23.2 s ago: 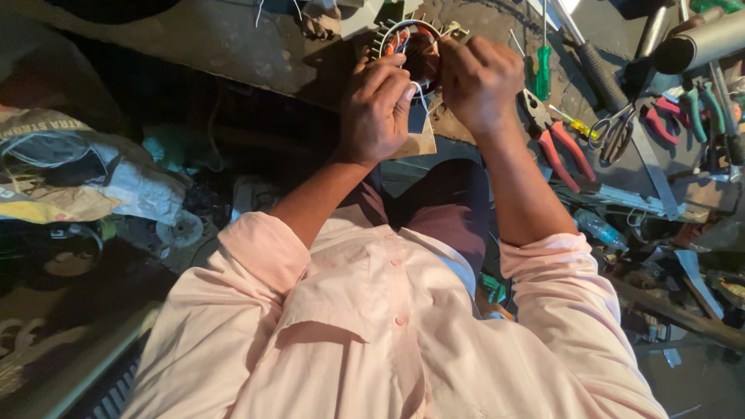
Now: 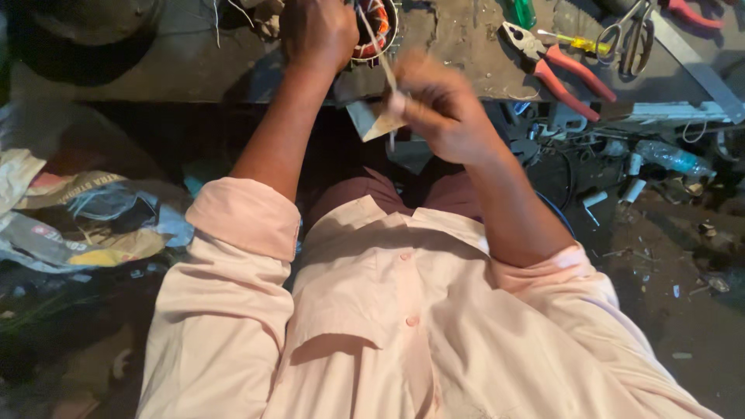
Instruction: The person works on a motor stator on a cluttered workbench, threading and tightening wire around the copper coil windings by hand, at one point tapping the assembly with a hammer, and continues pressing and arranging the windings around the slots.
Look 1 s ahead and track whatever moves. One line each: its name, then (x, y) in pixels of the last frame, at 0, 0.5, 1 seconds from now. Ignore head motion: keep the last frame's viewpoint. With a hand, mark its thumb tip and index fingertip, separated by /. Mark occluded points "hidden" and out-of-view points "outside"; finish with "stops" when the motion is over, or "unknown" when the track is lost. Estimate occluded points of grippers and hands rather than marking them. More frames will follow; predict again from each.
white binding cord: (381, 56) (368, 73) (375, 37)
right hand: (387, 105)/(394, 117) (339, 114)/(353, 122) (397, 57)/(395, 73)

